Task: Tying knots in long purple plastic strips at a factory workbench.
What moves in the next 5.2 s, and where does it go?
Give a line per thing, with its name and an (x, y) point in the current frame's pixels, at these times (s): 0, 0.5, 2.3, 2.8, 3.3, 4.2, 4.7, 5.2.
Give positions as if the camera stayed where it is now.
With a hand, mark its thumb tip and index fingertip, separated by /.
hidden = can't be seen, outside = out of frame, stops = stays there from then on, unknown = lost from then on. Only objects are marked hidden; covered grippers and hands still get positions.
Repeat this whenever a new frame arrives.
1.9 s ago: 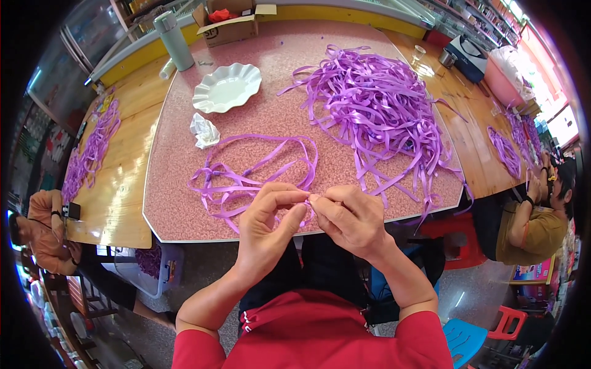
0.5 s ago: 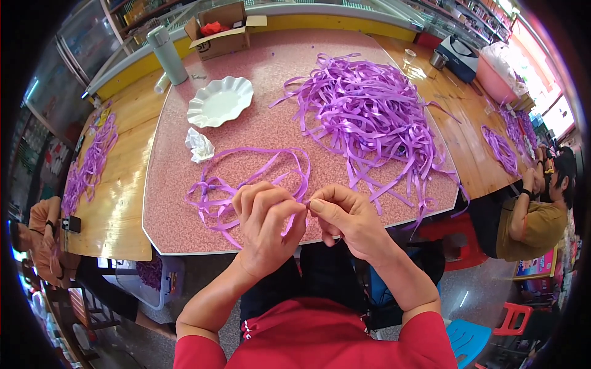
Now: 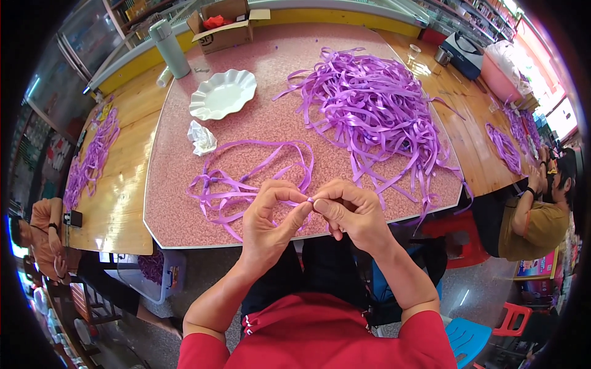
long purple plastic strip: (310, 200) (305, 207) (308, 209) (309, 210) (312, 223) (295, 230) (296, 228) (328, 228)
left hand: (308, 208)/(301, 200) (303, 210)/(296, 207) (305, 213)/(301, 205) (307, 214)/(301, 208) (314, 226)/(308, 215) (282, 225)/(284, 221) (285, 231)/(283, 227) (255, 223)/(249, 222)
right hand: (320, 202)/(317, 205) (315, 199)/(310, 206) (318, 213)/(315, 206) (318, 209)/(319, 210) (317, 222)/(323, 222) (307, 231)/(311, 238) (309, 227)/(312, 232) (338, 197)/(334, 186)

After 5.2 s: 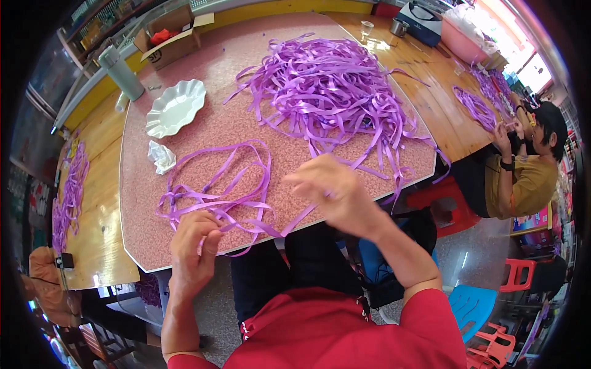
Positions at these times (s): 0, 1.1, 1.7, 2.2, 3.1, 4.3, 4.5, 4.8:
long purple plastic strip: (294, 224) (301, 179) (297, 230) (226, 197) (287, 193) (272, 192) (290, 202) (294, 207)
left hand: (222, 232)/(215, 232) (265, 218)/(268, 196) (277, 243)/(280, 228) (117, 225)/(123, 227) (355, 223)/(362, 189) (153, 182)/(175, 163) (200, 187)/(228, 171) (303, 214)/(302, 223)
right hand: (298, 191)/(292, 180) (358, 171)/(352, 164) (317, 223)/(315, 222) (374, 166)/(374, 168) (373, 198)/(369, 190) (459, 164)/(453, 158) (446, 161)/(438, 149) (302, 214)/(296, 201)

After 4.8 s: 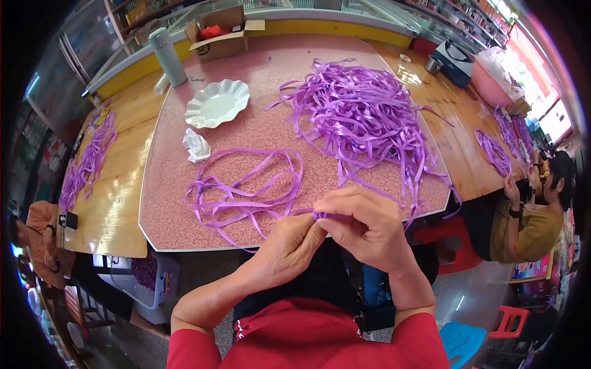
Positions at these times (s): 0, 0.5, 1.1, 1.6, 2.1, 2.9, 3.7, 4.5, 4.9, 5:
long purple plastic strip: (320, 216) (350, 204) (359, 214) (344, 215) (335, 216) (335, 216) (337, 207) (269, 187) hidden hidden
left hand: (328, 223)/(323, 233) (340, 221)/(339, 210) (348, 222)/(353, 213) (342, 226)/(340, 220) (338, 226)/(336, 218) (338, 228)/(334, 214) (334, 231)/(329, 231) (211, 202)/(210, 186) outside outside
right hand: (327, 223)/(326, 209) (345, 212)/(347, 198) (364, 218)/(362, 204) (352, 223)/(351, 210) (349, 224)/(351, 218) (347, 221)/(344, 213) (336, 232)/(335, 224) (381, 154)/(380, 145) (345, 117)/(347, 111) (345, 119)/(347, 114)

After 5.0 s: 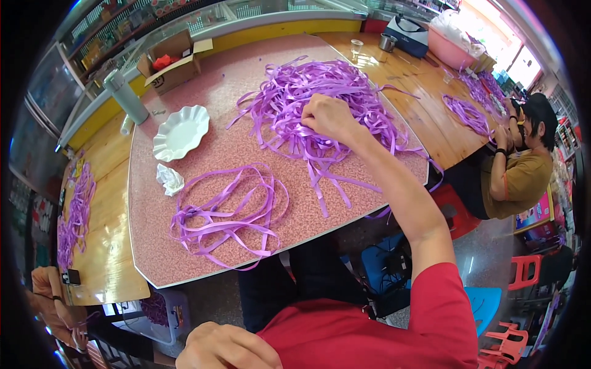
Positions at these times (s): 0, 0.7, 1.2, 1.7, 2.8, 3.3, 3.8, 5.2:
long purple plastic strip: (303, 122) (320, 88) (346, 47) (344, 172) (324, 175) (312, 222) (318, 245) (262, 167)
left hand: outside (282, 361)/(309, 334) (327, 281)/(330, 268) (340, 202)/(337, 176) (229, 279)/(229, 279) (253, 312)/(252, 313) (304, 246)/(303, 243) (192, 159)/(181, 149)
right hand: (305, 118)/(307, 112) (319, 89)/(322, 89) (360, 24)/(357, 28) (347, 109)/(334, 110) (406, 73)/(403, 72) (418, 84)/(416, 79) (322, 241)/(299, 231) (266, 166)/(269, 163)

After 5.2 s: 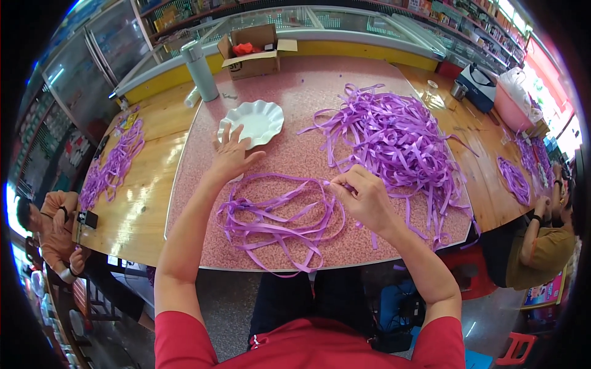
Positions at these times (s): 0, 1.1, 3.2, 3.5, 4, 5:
long purple plastic strip: (331, 184) (341, 230) (340, 239) (333, 238) (335, 233) (338, 233)
left hand: (257, 153)/(248, 139) (332, 229)/(333, 233) (333, 230)/(333, 218) (332, 244)/(325, 217) (332, 240)/(320, 217) (334, 240)/(330, 233)
right hand: (335, 185)/(339, 182) (352, 232)/(346, 223) (347, 238)/(345, 236) stops

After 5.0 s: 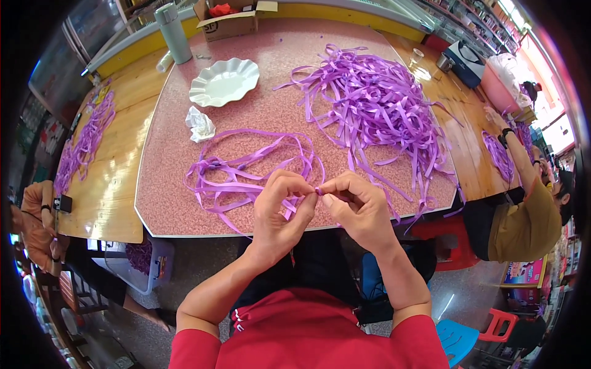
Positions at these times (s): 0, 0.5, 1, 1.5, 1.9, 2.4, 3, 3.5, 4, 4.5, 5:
long purple plastic strip: (318, 191) (318, 196) (324, 201) (323, 213) (362, 183) (332, 201) (342, 193) (332, 208) (322, 225) (322, 188) (329, 190)
left hand: (313, 199)/(309, 190) (314, 202)/(310, 197) (314, 208)/(311, 198) (318, 217)/(315, 212) (254, 211)/(254, 209) (320, 205)/(320, 195) (305, 197)/(309, 184) (325, 205)/(320, 213) (317, 229)/(305, 242) (259, 181)/(262, 195) (259, 174)/(274, 196)
right hand: (325, 196)/(323, 189) (325, 207)/(324, 196) (335, 202)/(335, 200) (329, 214)/(333, 210) (365, 181)/(368, 185) (342, 201)/(347, 200) (352, 194)/(354, 195) (342, 213)/(346, 210) (332, 223)/(335, 221) (363, 200)/(350, 186) (389, 190)/(380, 183)

